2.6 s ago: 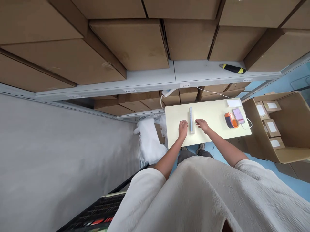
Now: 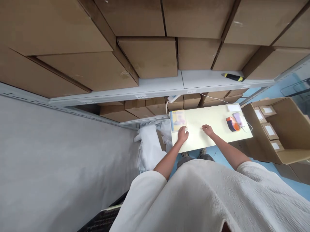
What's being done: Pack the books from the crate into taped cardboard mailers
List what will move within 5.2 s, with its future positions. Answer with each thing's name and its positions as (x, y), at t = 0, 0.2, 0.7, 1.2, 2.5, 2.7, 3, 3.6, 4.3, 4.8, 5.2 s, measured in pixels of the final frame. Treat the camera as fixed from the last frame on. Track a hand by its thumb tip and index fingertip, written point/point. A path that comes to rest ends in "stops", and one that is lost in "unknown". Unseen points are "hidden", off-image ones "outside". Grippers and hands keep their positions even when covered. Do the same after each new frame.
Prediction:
cardboard mailer box with white labels: hidden hidden hidden outside outside outside outside hidden outside (192, 224) (212, 149)
left hand: (187, 132)/(187, 128) (190, 133)/(191, 128) (195, 137)/(195, 132) (188, 171)/(184, 166) outside outside outside outside outside (191, 217)/(180, 211) (200, 157)/(193, 151)
right hand: (202, 129)/(202, 128) (207, 130)/(207, 129) (210, 130)/(208, 130) (194, 155)/(192, 154) outside outside outside outside outside (209, 182)/(200, 171) (221, 146)/(215, 138)

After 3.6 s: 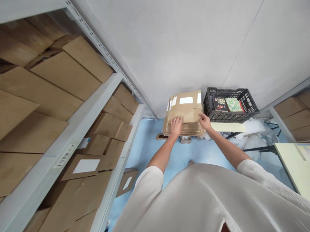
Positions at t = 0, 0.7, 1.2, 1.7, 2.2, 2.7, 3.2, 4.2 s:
cardboard mailer box with white labels: (186, 107) (235, 102) outside outside outside outside outside outside
left hand: (181, 123)/(184, 118) (218, 117)/(218, 110) (278, 140)/(277, 133) (303, 158)/(304, 152) (292, 152)/(294, 149) (289, 149)/(289, 147) (286, 156)/(284, 153) (286, 149)/(284, 146)
right hand: (199, 119)/(198, 114) (241, 123)/(241, 116) (305, 159)/(306, 153) outside (309, 176)/outside outside outside outside

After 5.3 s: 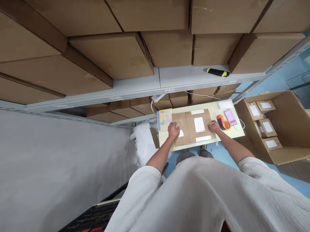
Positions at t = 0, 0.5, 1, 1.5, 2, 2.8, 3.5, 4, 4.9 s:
cardboard mailer box with white labels: (193, 127) (193, 118) (194, 115) (194, 118) (193, 119) (195, 121) (195, 120) (196, 116) (197, 119)
left hand: (178, 128)/(177, 123) (177, 120)/(172, 114) (172, 112)/(170, 109) (179, 116)/(177, 109) (176, 117)/(177, 112) (180, 120)/(181, 114) (186, 122)/(182, 112) (190, 116)/(184, 107) (189, 119)/(186, 112)
right hand: (208, 125)/(210, 122) (210, 117)/(212, 114) (217, 109)/(209, 108) (207, 115)/(208, 113) (210, 109)/(205, 112) (211, 112)/(207, 109) (205, 117)/(204, 110) (207, 111)/(208, 101) (207, 115)/(206, 108)

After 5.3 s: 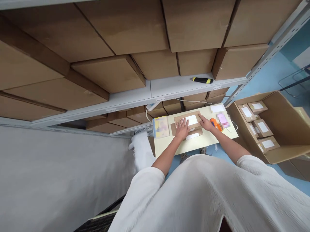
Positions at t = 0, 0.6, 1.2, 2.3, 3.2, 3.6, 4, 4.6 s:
orange and blue tape dispenser: (216, 125) (218, 124) (217, 119) (192, 115) (196, 115) (195, 116) (192, 117) (183, 117)
left hand: (190, 128)/(189, 120) (190, 127)/(188, 120) (190, 127)/(189, 120) (184, 130)/(187, 124) (189, 115)/(185, 115) (188, 118)/(186, 118) (185, 120)/(184, 119) (179, 118)/(177, 119)
right hand: (198, 121)/(198, 114) (213, 127)/(213, 128) (218, 121)/(217, 121) (196, 108)/(199, 113) (197, 108)/(202, 114) (196, 108)/(202, 114) (193, 109)/(201, 114) (186, 108)/(194, 114)

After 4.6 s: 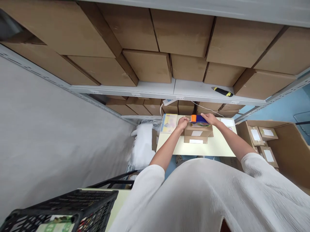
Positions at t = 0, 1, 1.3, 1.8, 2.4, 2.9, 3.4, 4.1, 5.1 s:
orange and blue tape dispenser: (199, 119) (197, 121) (199, 121) (201, 121) (202, 122) (202, 122) (202, 122) (222, 124) (216, 126)
left hand: (190, 120)/(188, 120) (189, 124)/(187, 123) (184, 124)/(183, 123) (178, 126)/(177, 126) (184, 128)/(183, 128) (184, 129)/(183, 124) (191, 129)/(190, 118) (190, 130)/(191, 120) (189, 131)/(189, 120)
right hand: (200, 113)/(205, 121) (207, 127)/(204, 122) (208, 127)/(205, 122) (207, 127)/(207, 121) (208, 127)/(207, 122) (208, 127)/(207, 122) (209, 127)/(207, 123) (230, 130)/(226, 125) (222, 132)/(218, 126)

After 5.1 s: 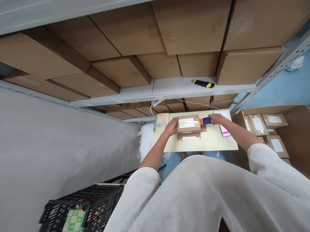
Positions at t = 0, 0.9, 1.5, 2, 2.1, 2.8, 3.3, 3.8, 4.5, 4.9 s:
cardboard mailer box with white labels: (189, 126) (187, 127) (184, 128) (184, 128) (184, 128) (185, 130) (182, 120) (183, 127) (178, 123) (179, 129)
orange and blue tape dispenser: (206, 121) (211, 123) (206, 118) (209, 128) (208, 128) (208, 132) stops
left hand: (178, 129)/(178, 118) (178, 128)/(179, 118) (179, 128)/(180, 121) (179, 129)/(180, 122) (179, 129)/(179, 121) (177, 122)/(176, 118) (173, 117)/(170, 113) (178, 127)/(173, 119) (172, 124)/(165, 118) (165, 126)/(163, 120)
right hand: (214, 126)/(210, 120) (211, 126)/(216, 126) (212, 120)/(213, 121) (210, 133)/(213, 131) (210, 131)/(213, 130) (194, 123)/(200, 117) (195, 120)/(200, 115) (198, 128)/(201, 125) (192, 124)/(197, 123) (199, 125)/(204, 122)

